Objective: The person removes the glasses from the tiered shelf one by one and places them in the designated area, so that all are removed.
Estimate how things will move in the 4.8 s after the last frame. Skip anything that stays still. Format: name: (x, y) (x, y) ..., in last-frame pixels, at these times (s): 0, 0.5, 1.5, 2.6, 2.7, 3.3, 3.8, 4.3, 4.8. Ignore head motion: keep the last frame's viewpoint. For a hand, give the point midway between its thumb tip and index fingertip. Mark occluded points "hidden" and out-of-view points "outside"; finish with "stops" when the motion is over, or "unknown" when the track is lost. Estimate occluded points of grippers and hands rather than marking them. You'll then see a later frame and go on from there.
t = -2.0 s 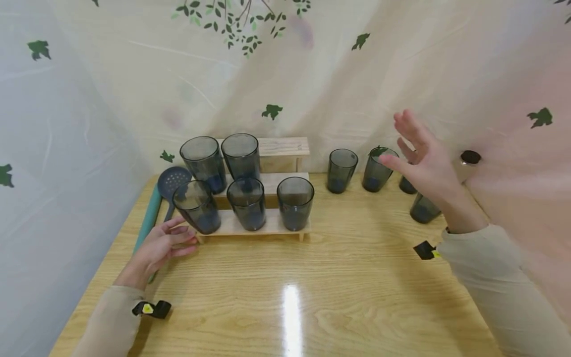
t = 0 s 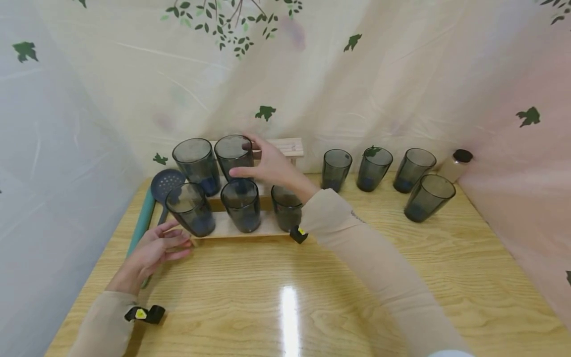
smoky gray drinking glass: (236, 160) (235, 159) (262, 150) (360, 160) (366, 163) (388, 188) (382, 196) stops
right hand: (238, 150) (237, 151) (264, 138) (365, 150) (371, 152) (396, 180) (390, 189) stops

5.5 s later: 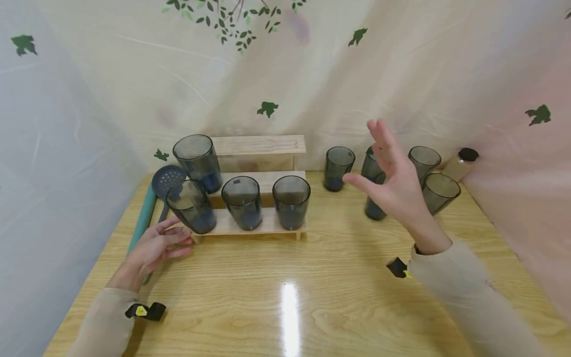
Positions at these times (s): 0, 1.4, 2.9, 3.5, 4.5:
smoky gray drinking glass: (198, 163) (198, 162) (209, 151) (267, 132) (329, 156)
right hand: (363, 153) (201, 149) (211, 139) (271, 122) (334, 148)

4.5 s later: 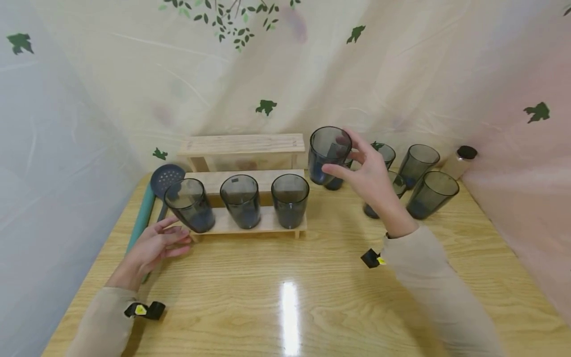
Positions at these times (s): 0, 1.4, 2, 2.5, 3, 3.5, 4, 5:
smoky gray drinking glass: (327, 155) (335, 187) stops
right hand: (333, 146) (341, 178) (340, 181) (340, 182) (341, 170) (304, 189) (294, 194) (292, 196)

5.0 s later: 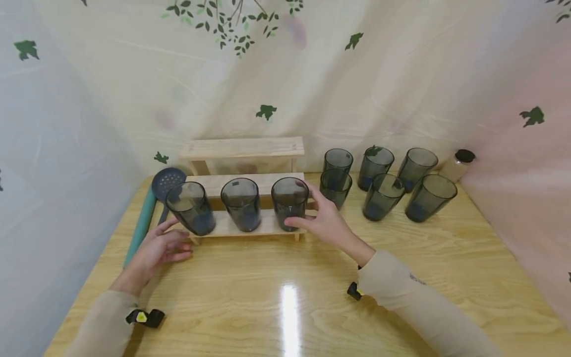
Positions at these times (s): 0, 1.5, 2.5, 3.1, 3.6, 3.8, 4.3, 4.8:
smoky gray drinking glass: (290, 204) (393, 189) (443, 215) (449, 226) (447, 232) stops
right hand: (292, 199) (397, 187) (450, 209) (457, 221) (456, 229) (454, 229) (470, 213) (419, 188)

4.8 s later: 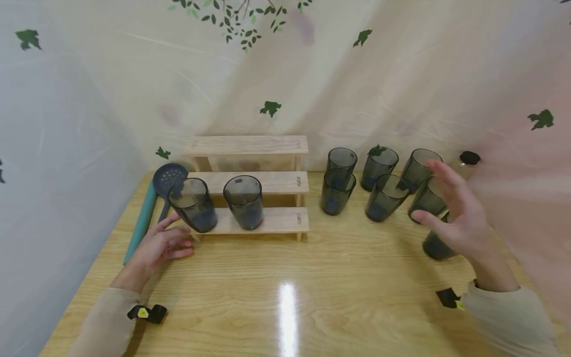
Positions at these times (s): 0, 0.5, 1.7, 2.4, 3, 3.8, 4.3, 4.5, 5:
smoky gray drinking glass: (244, 202) (244, 202) (243, 203) (243, 203) (293, 205) (381, 224) (396, 230) stops
right hand: (428, 189) (296, 200) (240, 198) (239, 199) (287, 202) (379, 217) (397, 223) stops

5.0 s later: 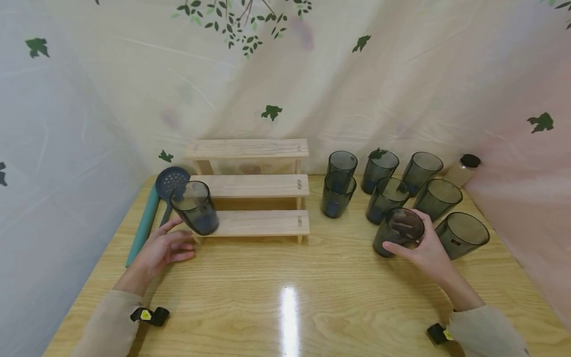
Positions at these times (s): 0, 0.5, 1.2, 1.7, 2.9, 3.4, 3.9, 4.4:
smoky gray drinking glass: (194, 207) (194, 207) (194, 207) (194, 207) (194, 207) (195, 206) (197, 208) (214, 198)
right hand: (398, 225) (405, 221) (393, 201) (296, 186) (195, 197) (193, 199) (195, 201) (216, 189)

